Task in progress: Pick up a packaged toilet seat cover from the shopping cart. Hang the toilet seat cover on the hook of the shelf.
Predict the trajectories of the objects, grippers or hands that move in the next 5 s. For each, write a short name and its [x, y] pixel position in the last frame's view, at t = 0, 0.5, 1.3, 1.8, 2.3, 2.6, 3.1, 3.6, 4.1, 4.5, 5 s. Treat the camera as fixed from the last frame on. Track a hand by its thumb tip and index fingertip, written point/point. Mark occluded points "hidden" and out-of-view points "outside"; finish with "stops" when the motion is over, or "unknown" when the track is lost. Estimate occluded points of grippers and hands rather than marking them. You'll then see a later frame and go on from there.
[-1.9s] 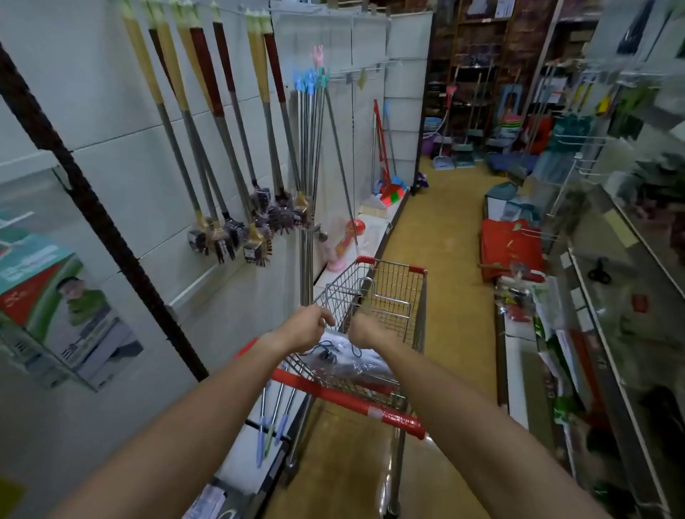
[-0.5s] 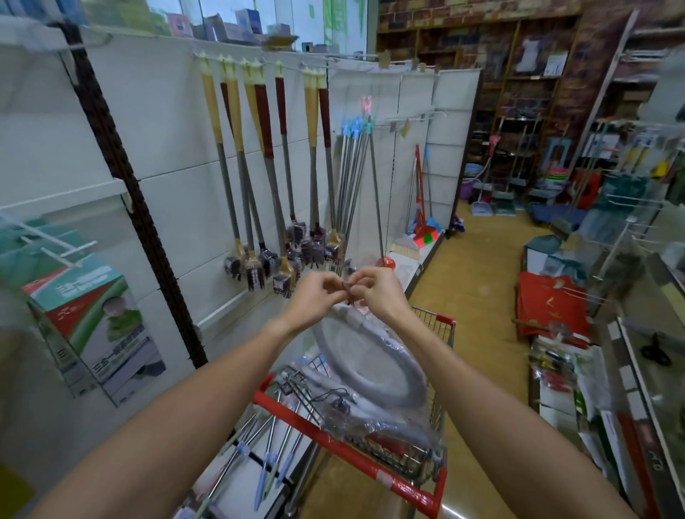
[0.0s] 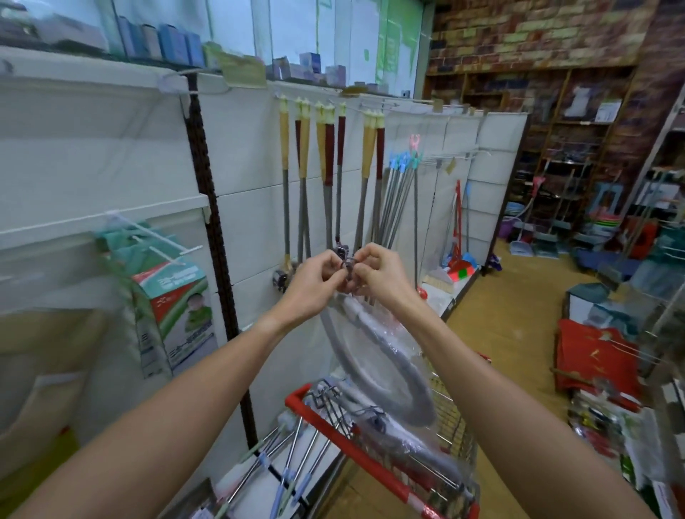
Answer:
grey toilet seat cover in clear bag: [377, 362] [229, 411] outside outside outside outside outside outside outside outside outside
left hand: [345, 271]/[344, 276] [197, 281]/[192, 290] outside outside outside outside outside outside outside outside [135, 383]/[143, 380]
right hand: [361, 269]/[354, 267] [226, 274]/[215, 273] outside outside outside outside outside outside outside outside [178, 370]/[166, 366]

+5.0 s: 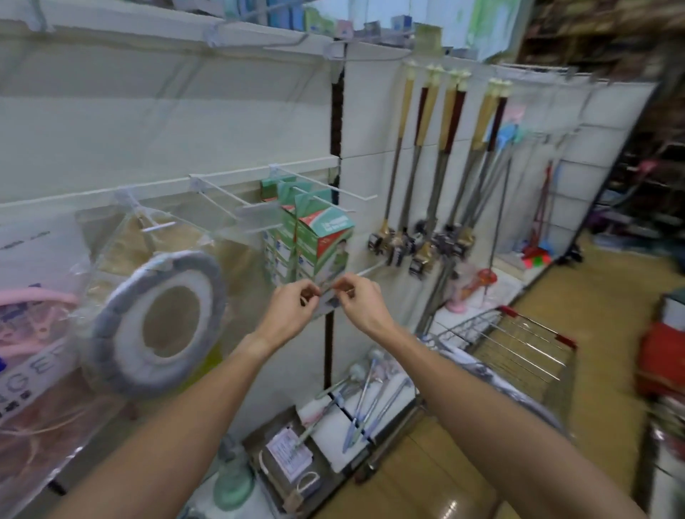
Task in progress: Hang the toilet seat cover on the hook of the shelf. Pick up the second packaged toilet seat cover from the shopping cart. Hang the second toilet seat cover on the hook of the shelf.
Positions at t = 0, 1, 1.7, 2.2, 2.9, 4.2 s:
grey toilet seat cover in clear bag: [501, 387] [501, 387] [517, 378] [536, 344] [522, 279] [326, 336]
left hand: [316, 300]/[322, 298] [478, 351]/[481, 347] [494, 346]/[495, 342] [528, 299]/[532, 288] [515, 217]/[518, 214] [290, 241]/[290, 240]
right hand: [346, 295]/[335, 291] [504, 360]/[494, 361] [508, 347]/[503, 347] [538, 290]/[533, 290] [517, 212]/[522, 210] [324, 236]/[319, 233]

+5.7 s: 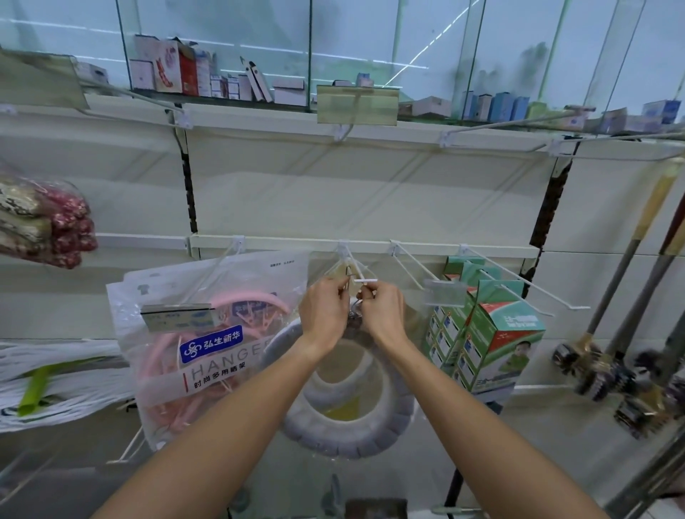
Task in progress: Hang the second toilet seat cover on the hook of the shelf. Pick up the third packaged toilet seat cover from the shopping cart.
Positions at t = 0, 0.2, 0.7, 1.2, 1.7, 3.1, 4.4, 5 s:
grey toilet seat cover in clear bag: [342, 390] [342, 379] [341, 364] [349, 373] [342, 364] [336, 368] stops
left hand: [344, 285]/[352, 282] [341, 285]/[350, 281] [341, 286]/[352, 280] [350, 288]/[355, 283] [347, 287]/[354, 284] [388, 361]/[402, 352] outside outside
right hand: [367, 295]/[355, 294] [364, 288]/[353, 291] [362, 292]/[346, 281] [356, 291]/[356, 285] [355, 287]/[348, 279] [408, 355]/[400, 348] outside outside

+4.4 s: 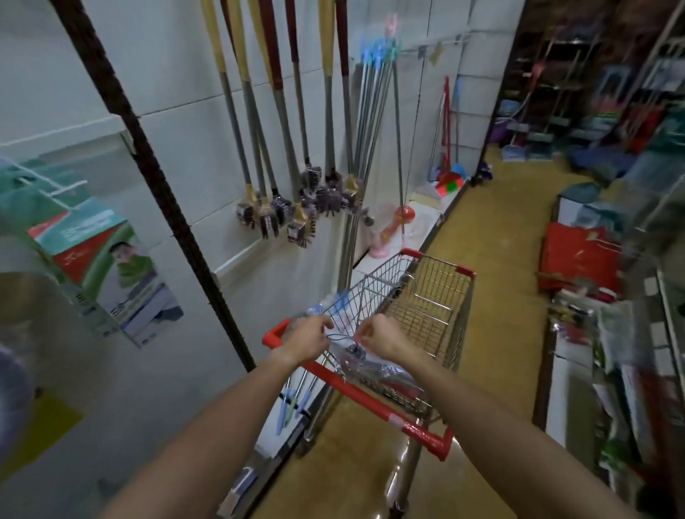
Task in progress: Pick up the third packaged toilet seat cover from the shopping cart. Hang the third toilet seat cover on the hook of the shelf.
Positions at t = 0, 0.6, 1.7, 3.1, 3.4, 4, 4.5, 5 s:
grey toilet seat cover in clear bag: [375, 368] [377, 366] [376, 361] [298, 264] [195, 320] outside outside outside
left hand: [325, 342]/[333, 330] [354, 326]/[357, 330] [348, 328]/[349, 318] [243, 147]/[232, 125] [111, 190]/[89, 165] outside outside outside
right hand: [363, 339]/[357, 340] [367, 346]/[354, 342] [355, 328]/[350, 332] [263, 143]/[258, 159] [132, 180]/[119, 197] outside outside outside

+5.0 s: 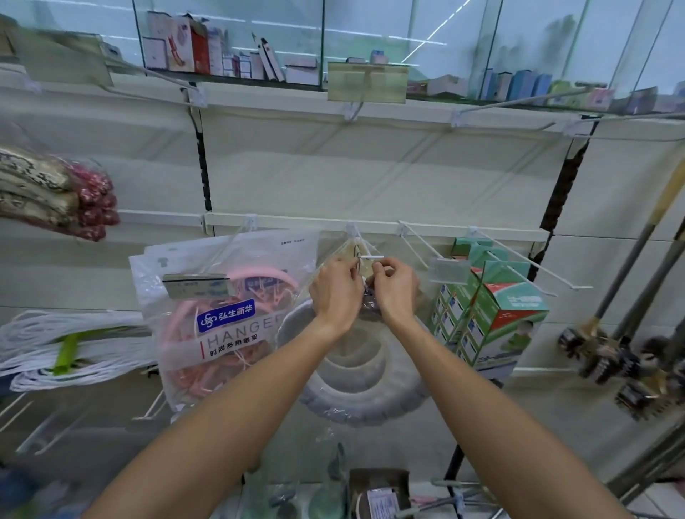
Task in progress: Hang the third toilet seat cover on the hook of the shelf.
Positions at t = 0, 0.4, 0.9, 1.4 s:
grey toilet seat cover in clear bag: [355, 362] [352, 347] [359, 344] [358, 349]
right hand: [378, 266]/[369, 269] [374, 267]/[368, 268] [365, 276]/[358, 271] [365, 275]/[359, 272]

